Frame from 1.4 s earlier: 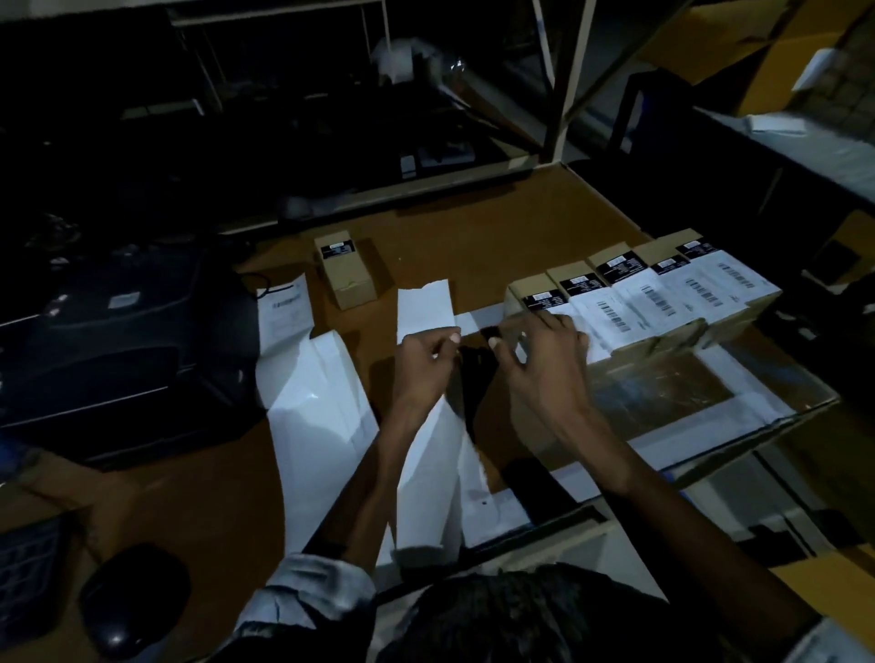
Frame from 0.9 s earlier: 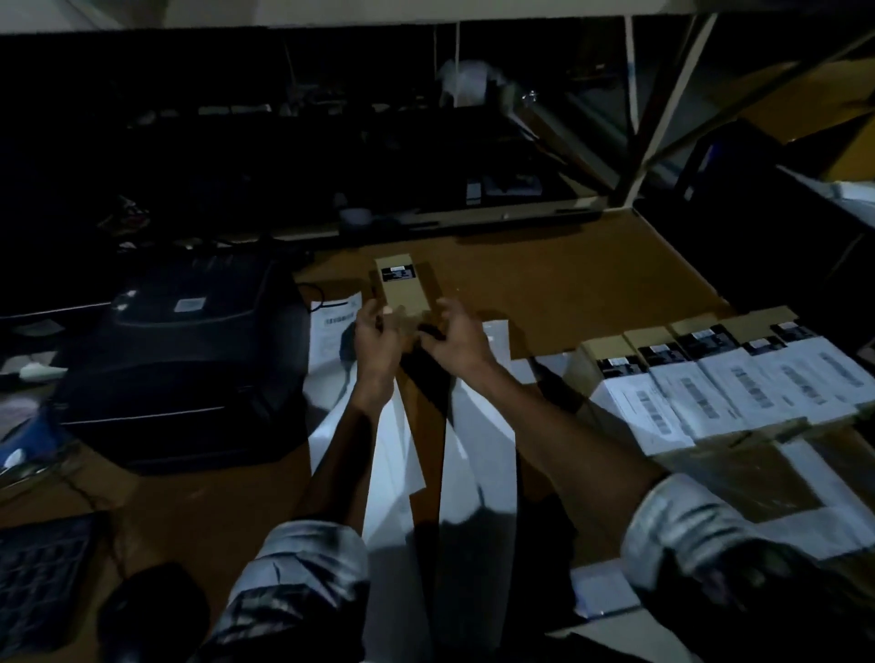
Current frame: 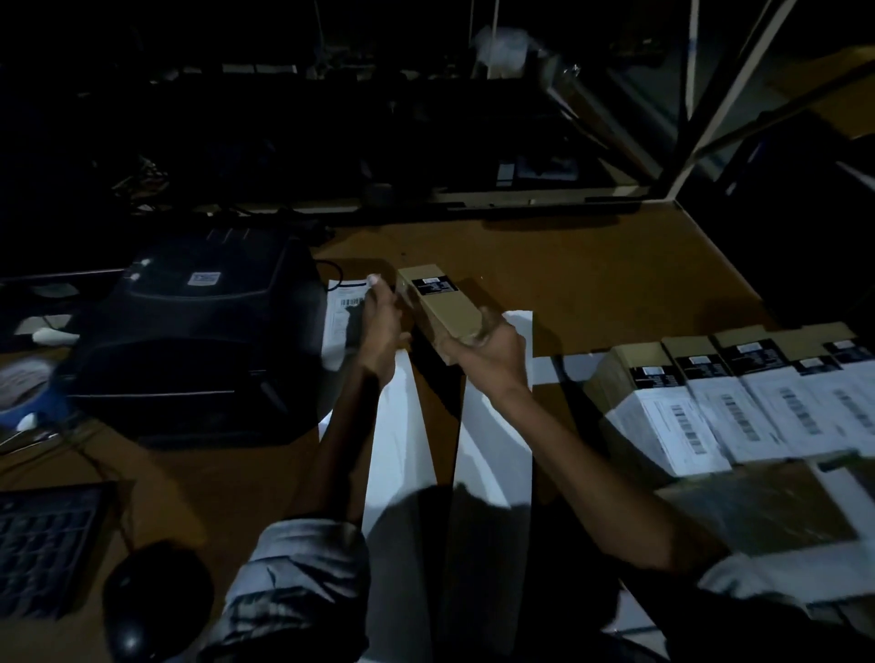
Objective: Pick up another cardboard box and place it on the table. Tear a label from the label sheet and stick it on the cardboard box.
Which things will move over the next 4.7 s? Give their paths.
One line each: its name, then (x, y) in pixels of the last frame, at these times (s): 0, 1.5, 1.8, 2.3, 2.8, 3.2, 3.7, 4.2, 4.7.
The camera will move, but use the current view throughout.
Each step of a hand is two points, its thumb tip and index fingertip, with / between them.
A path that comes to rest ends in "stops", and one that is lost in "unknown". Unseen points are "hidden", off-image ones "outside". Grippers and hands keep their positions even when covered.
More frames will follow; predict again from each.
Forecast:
small cardboard box: (440, 306) (511, 466) (488, 472) (531, 452) stops
white barcode shipping label: (344, 314) (344, 314) (344, 314) (344, 314) (344, 314) (400, 335) (381, 269) (381, 303) (411, 321)
long white label sheet: (396, 444) (396, 444) (396, 444) (374, 498) (377, 500) (361, 525) (371, 526) (379, 517) (384, 524)
left hand: (373, 273)/(387, 278) (485, 435)/(466, 442) (413, 411)/(397, 405) (360, 438)/(345, 411) (345, 429)/(339, 409) (335, 364)/(339, 344) (366, 354)/(366, 340) (353, 359)/(364, 342) (360, 367)/(368, 362)
right hand: (436, 336)/(460, 314) (540, 454)/(523, 391) (480, 424)/(473, 377) (378, 371)/(391, 354) (357, 348)/(366, 347) (369, 364)/(371, 343) (364, 379)/(363, 347) (369, 369)/(363, 357) (371, 374)/(367, 366)

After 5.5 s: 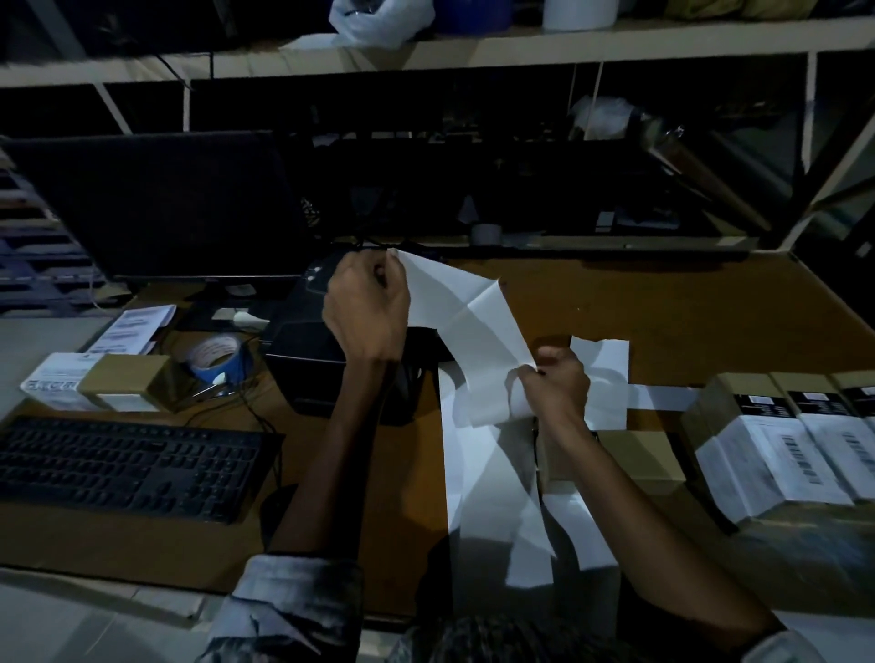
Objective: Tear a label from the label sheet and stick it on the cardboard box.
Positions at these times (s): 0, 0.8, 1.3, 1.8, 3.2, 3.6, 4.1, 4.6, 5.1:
white barcode shipping label: (437, 287) (409, 270) (503, 341) (586, 371) (650, 447) (606, 451) (622, 452) (614, 458) (616, 466)
long white label sheet: (492, 451) (487, 462) (469, 409) stops
left hand: (384, 250)/(386, 278) (399, 280)/(404, 302) (509, 381)/(510, 391) (555, 371)/(548, 366) (663, 399)/(660, 400) (624, 399)/(614, 396) (647, 404)/(634, 403) (642, 409)/(626, 411) (642, 419)/(631, 419)
right hand: (522, 362)/(537, 349) (491, 338)/(492, 338) (519, 353)/(508, 371) (607, 419)/(605, 411) (661, 497)/(663, 508) (637, 486)/(636, 517) (656, 491)/(658, 509) (643, 496)/(640, 510) (652, 505)/(646, 514)

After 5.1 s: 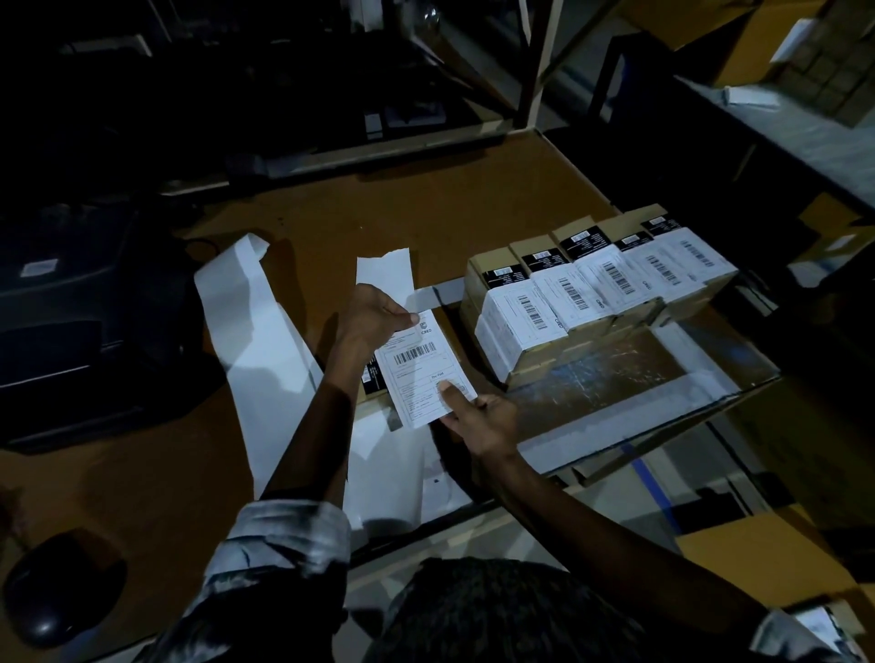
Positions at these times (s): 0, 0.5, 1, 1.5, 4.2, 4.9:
white barcode shipping label: (422, 368) (424, 368) (425, 369) (424, 369) (408, 353) (402, 358)
left hand: (419, 321)/(410, 323) (421, 320)/(411, 323) (423, 320)/(412, 325) (424, 322)/(412, 325) (384, 402)/(350, 356) (393, 400)/(347, 354)
right hand: (439, 394)/(441, 402) (439, 393)/(442, 403) (439, 394)/(442, 401) (438, 394)/(444, 406) (378, 387)/(388, 339) (394, 378)/(413, 331)

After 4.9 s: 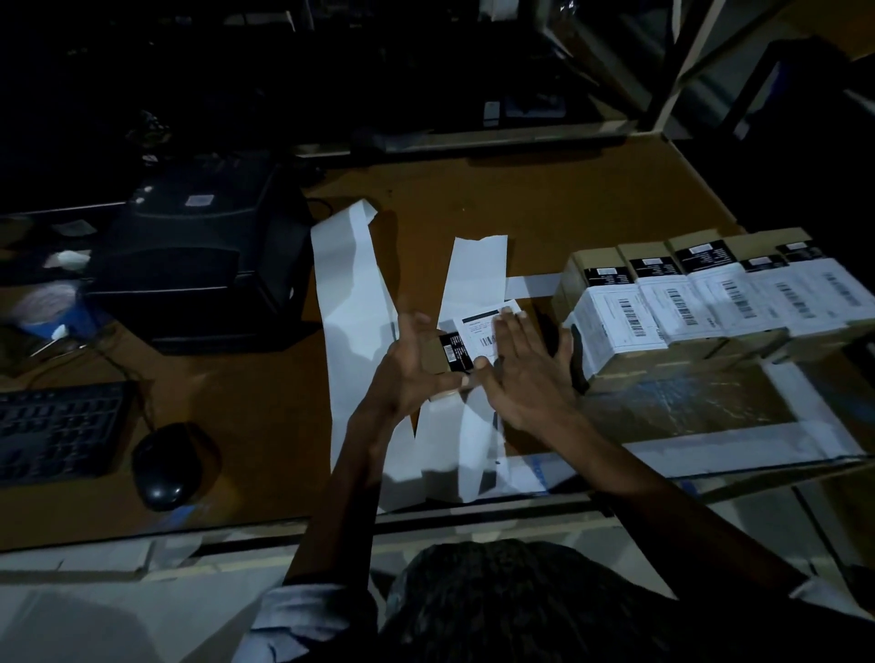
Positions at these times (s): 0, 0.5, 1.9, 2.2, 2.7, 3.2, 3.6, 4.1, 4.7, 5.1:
small cardboard box: (465, 354) (463, 354) (470, 346) (475, 339) (481, 338) (481, 340) (481, 340) (483, 347) (482, 359) (480, 360)
white barcode shipping label: (487, 338) (485, 338) (493, 342) (497, 351) (507, 357) (504, 360) (508, 360) (505, 371) (498, 384) (491, 390)
left hand: (472, 376)/(436, 323) (469, 378)/(434, 324) (468, 376)/(437, 318) (486, 347)/(466, 304) (492, 332)/(483, 316) (489, 326)/(481, 315) (487, 324)/(465, 324) (469, 318)/(458, 323) (475, 328)/(465, 338) (472, 329)/(467, 338)
right hand: (478, 354)/(502, 314) (477, 353)/(500, 312) (491, 345)/(530, 312) (521, 330)/(547, 298) (524, 324)/(510, 311) (524, 326)/(502, 308) (519, 324)/(502, 318) (504, 329)/(493, 326) (499, 339)/(500, 344) (485, 336)/(488, 340)

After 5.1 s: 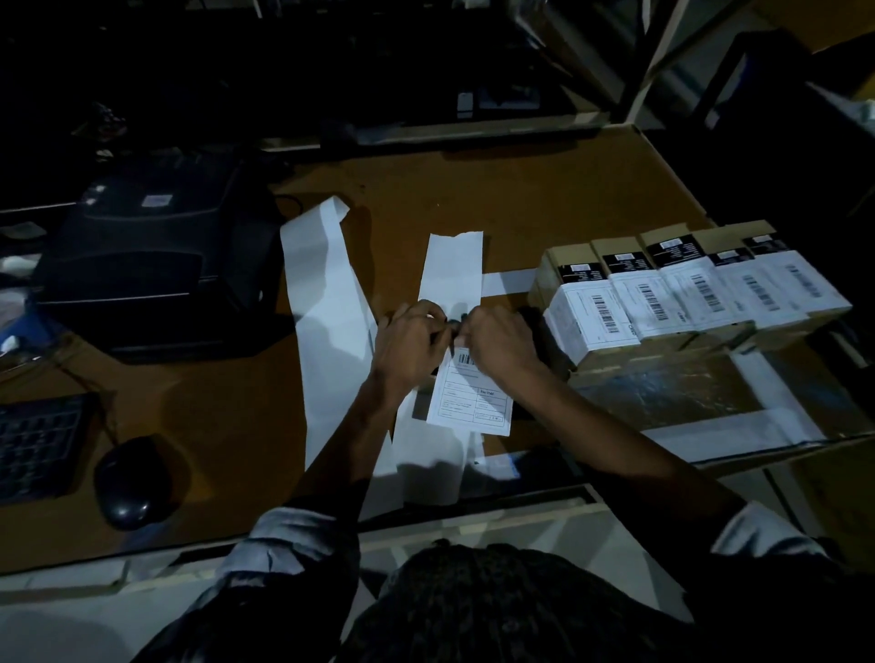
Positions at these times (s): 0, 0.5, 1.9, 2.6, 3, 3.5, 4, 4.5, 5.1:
small cardboard box: (457, 360) (459, 362) (453, 360) (447, 324) (447, 323) (447, 328) (445, 329) (452, 329) (455, 326)
white barcode shipping label: (469, 390) (474, 384) (479, 362) (463, 289) (461, 277) (459, 297) (459, 303) stops
left hand: (448, 329)/(443, 337) (452, 326)/(445, 338) (445, 391)/(442, 337) (427, 322)/(430, 274) (451, 326)/(436, 243) (454, 329)/(462, 248) (454, 330)/(459, 239) (463, 336)/(454, 262) (460, 331)/(445, 295)
right hand: (461, 336)/(464, 339) (516, 346)/(521, 346) (534, 401)/(513, 337) (500, 328)/(497, 291) (486, 318)/(500, 255) (480, 336)/(465, 286) (481, 332)/(463, 297) (482, 335)/(469, 290) (489, 359)/(478, 318)

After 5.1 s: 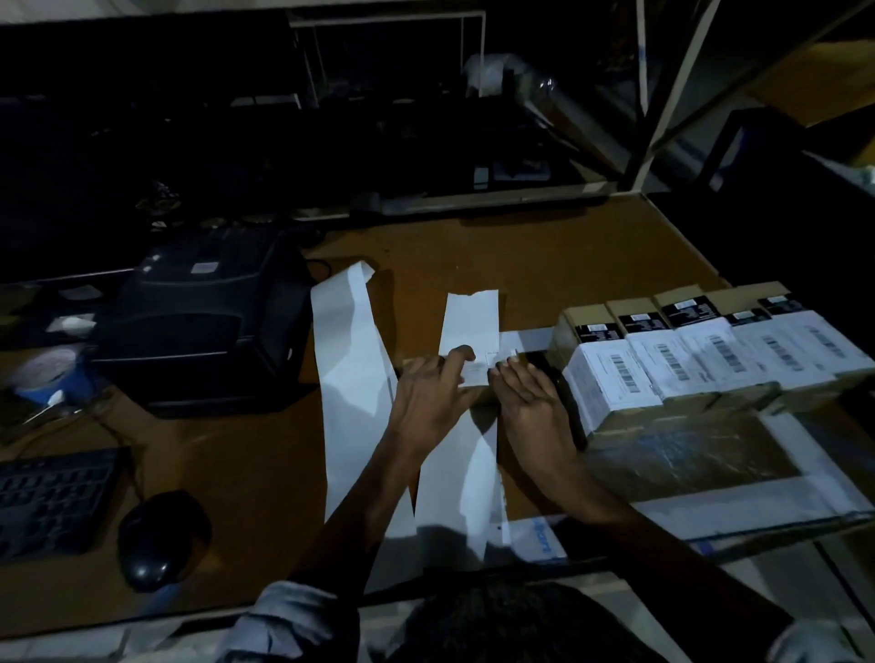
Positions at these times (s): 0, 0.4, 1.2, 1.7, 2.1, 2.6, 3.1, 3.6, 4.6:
small cardboard box: (476, 385) (461, 378) (452, 373) (463, 376) (460, 377) (457, 375) (465, 378) (475, 394) (476, 392)
white barcode shipping label: (480, 369) (468, 368) (462, 363) (472, 369) (467, 368) (465, 367) (473, 368) (486, 386) (486, 382)
left hand: (480, 390)/(466, 355) (476, 400)/(462, 367) (459, 389)/(452, 370) (463, 386)/(452, 369) (458, 387)/(446, 368) (458, 380)/(447, 373) (458, 384)/(446, 372) (477, 420)/(464, 374) (476, 399)/(471, 367)
right hand: (510, 419)/(498, 378) (469, 385)/(477, 338) (452, 374)/(478, 342) (474, 384)/(497, 345) (457, 400)/(478, 353) (445, 396)/(470, 350) (462, 393)/(488, 348) (502, 395)/(513, 366) (486, 403)/(507, 371)

